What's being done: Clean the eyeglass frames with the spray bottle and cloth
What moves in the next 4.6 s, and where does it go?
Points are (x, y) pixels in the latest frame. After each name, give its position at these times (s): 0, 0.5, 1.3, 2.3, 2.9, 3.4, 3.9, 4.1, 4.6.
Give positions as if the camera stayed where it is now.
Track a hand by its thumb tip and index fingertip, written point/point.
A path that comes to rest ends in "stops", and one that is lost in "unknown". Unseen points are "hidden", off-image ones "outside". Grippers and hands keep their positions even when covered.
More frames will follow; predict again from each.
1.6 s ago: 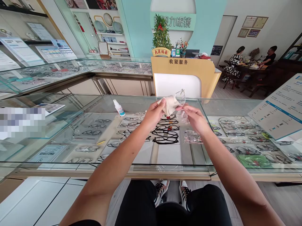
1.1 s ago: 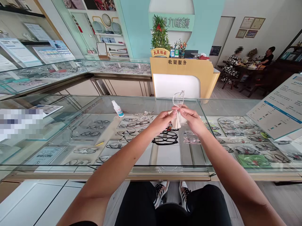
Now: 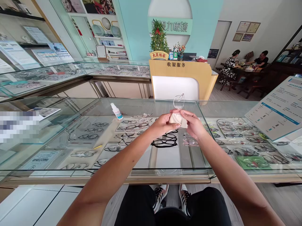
clear-framed eyeglasses: (178, 109) (179, 110) (178, 110) (184, 111) (179, 116) (171, 104) (171, 103) (171, 84) (168, 52)
cream cleaning cloth: (176, 119) (175, 122) (175, 122) (162, 116) (164, 117) (152, 111) (151, 111) (147, 95) (134, 72)
left hand: (183, 126)/(181, 120) (180, 115)/(180, 117) (179, 115)/(178, 121) (172, 114)/(167, 116) (177, 120)/(172, 102) (167, 107)/(156, 95) (167, 105)/(155, 95) (166, 89)/(148, 73) (164, 67)/(133, 27)
right hand: (180, 111)/(173, 112) (178, 112)/(170, 113) (178, 112)/(171, 112) (187, 111)/(182, 119) (182, 116)/(179, 126) (188, 117)/(187, 100) (179, 112)/(187, 96) (182, 95)/(186, 77) (186, 69)/(187, 37)

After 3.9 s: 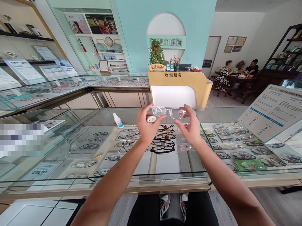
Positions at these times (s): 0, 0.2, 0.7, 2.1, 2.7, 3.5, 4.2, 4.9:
clear-framed eyeglasses: (168, 112) (167, 96) (163, 74) (173, 74) (173, 74) (174, 73) (173, 72) (171, 71)
cream cleaning cloth: (151, 119) (147, 106) (137, 90) (146, 92) (146, 93) (148, 93) (147, 91) (144, 88)
left hand: (165, 114)/(154, 106) (163, 100)/(148, 88) (161, 85)/(137, 60) (164, 85)/(147, 65) (164, 85)/(147, 65) (167, 84)/(149, 64) (165, 83)/(148, 60) (161, 82)/(149, 61)
right hand: (176, 120)/(182, 106) (177, 105)/(179, 91) (178, 86)/(177, 64) (185, 85)/(191, 59) (185, 85)/(189, 62) (188, 86)/(196, 58) (185, 85)/(192, 60) (183, 85)/(195, 56)

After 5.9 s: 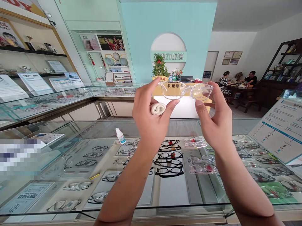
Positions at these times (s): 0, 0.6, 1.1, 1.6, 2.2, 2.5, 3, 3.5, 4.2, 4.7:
clear-framed eyeglasses: (187, 90) (182, 89) (183, 90) (184, 92) (183, 94) (183, 94) (182, 98) (187, 106) (188, 97) (187, 101)
cream cleaning cloth: (158, 109) (156, 105) (156, 108) (157, 106) (155, 105) (157, 104) (164, 107) (167, 110) (172, 110) (171, 108)
left hand: (178, 100)/(161, 79) (175, 100)/(158, 78) (175, 100)/(155, 79) (174, 101)/(161, 81) (174, 99)/(160, 80) (177, 99)/(163, 79) (180, 105)/(169, 82) (184, 114)/(179, 91) (189, 104)/(187, 106) (186, 105)/(184, 106)
right hand: (199, 103)/(206, 78) (197, 104)/(208, 73) (214, 94)/(203, 82) (215, 91)/(200, 88) (212, 93)/(197, 92) (215, 94)/(197, 89) (201, 100)/(195, 93) (191, 108)/(189, 112) (192, 102)/(188, 104) (193, 103)/(193, 110)

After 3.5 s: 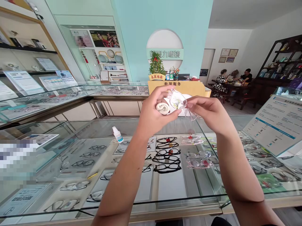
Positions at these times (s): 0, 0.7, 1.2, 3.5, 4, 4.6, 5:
clear-framed eyeglasses: (183, 104) (183, 95) (183, 98) (193, 121) (186, 99) (179, 101) (180, 100)
cream cleaning cloth: (163, 108) (168, 107) (167, 105) (182, 121) (169, 113) (159, 105) (158, 104)
left hand: (180, 111)/(175, 88) (185, 101)/(183, 104) (182, 102)/(180, 104) (188, 125)/(189, 123) (183, 112)/(189, 104) (181, 105)/(175, 107) (182, 102)/(175, 107)
right hand: (186, 105)/(184, 109) (188, 100)/(184, 101) (188, 100)/(188, 107) (189, 98)/(200, 114) (183, 102)/(187, 110) (180, 104)/(183, 109) (183, 102)/(184, 107)

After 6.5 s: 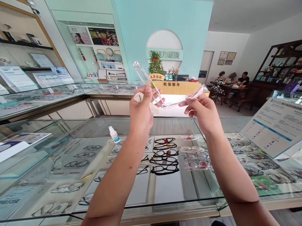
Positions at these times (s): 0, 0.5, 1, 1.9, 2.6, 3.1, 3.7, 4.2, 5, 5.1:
clear-framed eyeglasses: (151, 86) (166, 89) (169, 88) (175, 95) (178, 108) (182, 120) (181, 121) (178, 122) (168, 131) (166, 132)
cream cleaning cloth: (140, 98) (150, 101) (156, 103) (161, 105) (132, 126) (138, 148) (139, 157) stops
small white spray bottle: (114, 134) (114, 134) (114, 134) (114, 134) (114, 134) (114, 134) (115, 133) (116, 125) (150, 135) (152, 135)
left hand: (152, 85)/(152, 90) (167, 92)/(164, 95) (172, 94)/(168, 97) (177, 99)/(174, 102) (152, 115)/(151, 117) (151, 144)/(142, 140) (123, 130)/(110, 127) (123, 122)/(117, 120) (152, 124)/(155, 133) (155, 126)/(157, 134)
right hand: (186, 99)/(186, 101) (177, 116)/(168, 104) (175, 117)/(169, 98) (172, 111)/(170, 102) (175, 119)/(171, 113) (178, 130)/(175, 125) (177, 132)/(174, 126) (175, 132)/(172, 124) (169, 139)/(163, 134) (167, 141)/(160, 137)

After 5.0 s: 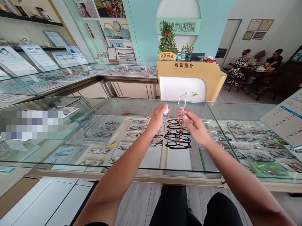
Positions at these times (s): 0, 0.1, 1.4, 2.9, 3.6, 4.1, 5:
clear-framed eyeglasses: (183, 109) (181, 110) (189, 106) (189, 105) (188, 107) (181, 114) (180, 115)
cream cleaning cloth: (159, 131) (159, 131) (159, 131) (157, 128) (159, 115) (173, 110) (173, 108)
small white spray bottle: (166, 111) (168, 111) (154, 102) (130, 112) stops
left hand: (166, 101)/(169, 112) (169, 104)/(171, 112) (160, 101)/(159, 105) (160, 126)/(152, 125) (155, 109)/(154, 107) (171, 107)/(167, 108) (173, 113)/(168, 106)
right hand: (183, 116)/(177, 113) (182, 118)/(174, 115) (189, 111)/(181, 108) (189, 112)/(183, 109) (187, 113)/(181, 110) (181, 118)/(174, 117) (180, 118)/(174, 117)

